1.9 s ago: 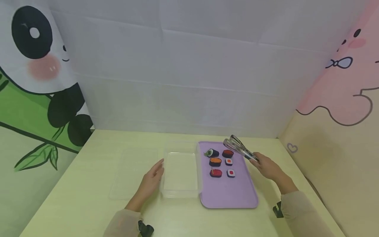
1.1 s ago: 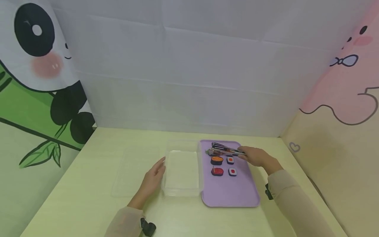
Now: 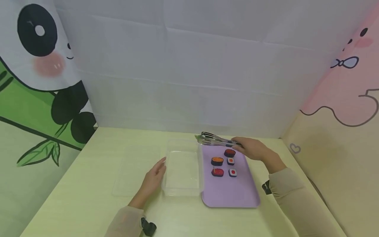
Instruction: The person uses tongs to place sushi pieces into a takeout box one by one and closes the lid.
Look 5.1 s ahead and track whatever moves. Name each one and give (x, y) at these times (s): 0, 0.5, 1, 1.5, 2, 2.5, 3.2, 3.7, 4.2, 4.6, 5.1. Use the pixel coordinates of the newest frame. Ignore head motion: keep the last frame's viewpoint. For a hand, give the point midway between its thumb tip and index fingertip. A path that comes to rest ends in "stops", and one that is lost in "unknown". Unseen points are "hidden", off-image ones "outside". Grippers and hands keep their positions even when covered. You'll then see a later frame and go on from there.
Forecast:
metal tongs: (219, 141) (194, 149) (188, 154) (204, 141) (232, 149) (233, 159) (225, 147) (196, 157) (187, 164) (192, 157) (224, 151)
green-topped cone sushi: (204, 139) (178, 150) (175, 156) stops
orange roe sushi: (217, 161) (217, 161) (217, 161) (217, 161) (217, 161) (216, 161) (207, 148) (181, 160) (174, 168) stops
right hand: (226, 144) (200, 150) (195, 155) (211, 144) (237, 151) (237, 161) (231, 149) (205, 157) (195, 163) (202, 160) (232, 154)

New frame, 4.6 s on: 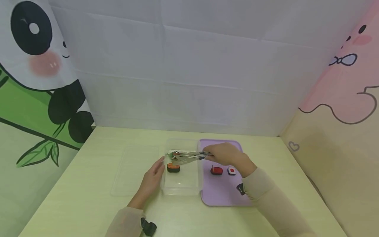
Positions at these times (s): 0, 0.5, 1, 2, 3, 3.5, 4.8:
metal tongs: (191, 156) (223, 150) (234, 161) (231, 160) (195, 164) (196, 161) (245, 149)
bright red-topped oval sushi: (217, 170) (217, 170) (217, 170) (214, 161) (183, 172) (178, 187) (178, 187)
right hand: (202, 158) (231, 152) (240, 162) (238, 161) (204, 163) (206, 161) (249, 150)

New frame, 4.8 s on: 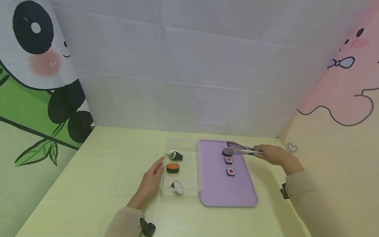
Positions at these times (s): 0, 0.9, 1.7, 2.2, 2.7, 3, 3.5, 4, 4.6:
metal tongs: (244, 150) (236, 148) (206, 145) (205, 148) (217, 142) (228, 143) (241, 154) (244, 158) (237, 152)
dark red roe sushi: (227, 152) (221, 148) (191, 148) (190, 150) (191, 153) stops
orange-centered square maki: (229, 160) (229, 160) (229, 160) (229, 160) (229, 160) (229, 160) (229, 160) (229, 159) (221, 151)
right hand: (248, 151) (241, 149) (213, 146) (211, 147) (224, 143) (234, 146) (247, 156) (249, 159) (243, 153)

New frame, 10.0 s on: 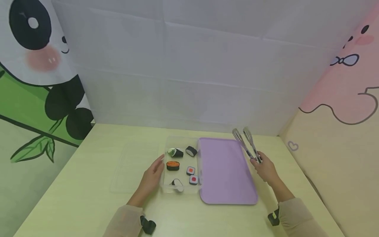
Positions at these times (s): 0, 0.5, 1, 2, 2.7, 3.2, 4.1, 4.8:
metal tongs: (249, 145) (256, 155) (253, 158) (255, 164) stops
left hand: (159, 159) (159, 158) (159, 158) (157, 158) (127, 155) (117, 162) (119, 166) (110, 165)
right hand: (247, 155) (252, 163) (251, 164) (251, 160) (170, 145) (137, 160) (142, 166) (137, 168)

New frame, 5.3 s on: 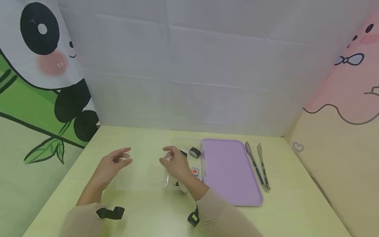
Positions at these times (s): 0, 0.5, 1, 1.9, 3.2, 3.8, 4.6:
clear plastic lid: (144, 165) (183, 152) (190, 145) (193, 142) (187, 156) (185, 164) (185, 164)
left hand: (127, 152) (161, 149) (167, 143) (165, 145) (163, 151) (162, 156) (165, 161)
right hand: (157, 154) (193, 149) (203, 144) (208, 146) (200, 152) (200, 158) (195, 162)

